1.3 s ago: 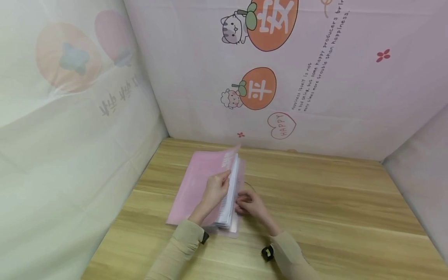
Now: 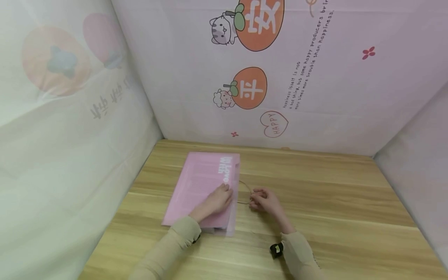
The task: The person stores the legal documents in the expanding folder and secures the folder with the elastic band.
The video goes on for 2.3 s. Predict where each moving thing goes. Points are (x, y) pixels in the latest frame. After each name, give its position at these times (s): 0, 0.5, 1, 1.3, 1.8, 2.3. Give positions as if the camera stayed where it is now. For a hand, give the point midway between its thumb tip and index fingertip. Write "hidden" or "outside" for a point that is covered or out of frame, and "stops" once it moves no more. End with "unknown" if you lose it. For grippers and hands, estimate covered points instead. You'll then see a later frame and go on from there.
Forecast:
pink expanding folder: (204, 192) (205, 192) (209, 192) (216, 193) (231, 199) (235, 200)
left hand: (236, 196) (218, 196) (215, 195) (222, 196) (238, 202) (241, 203)

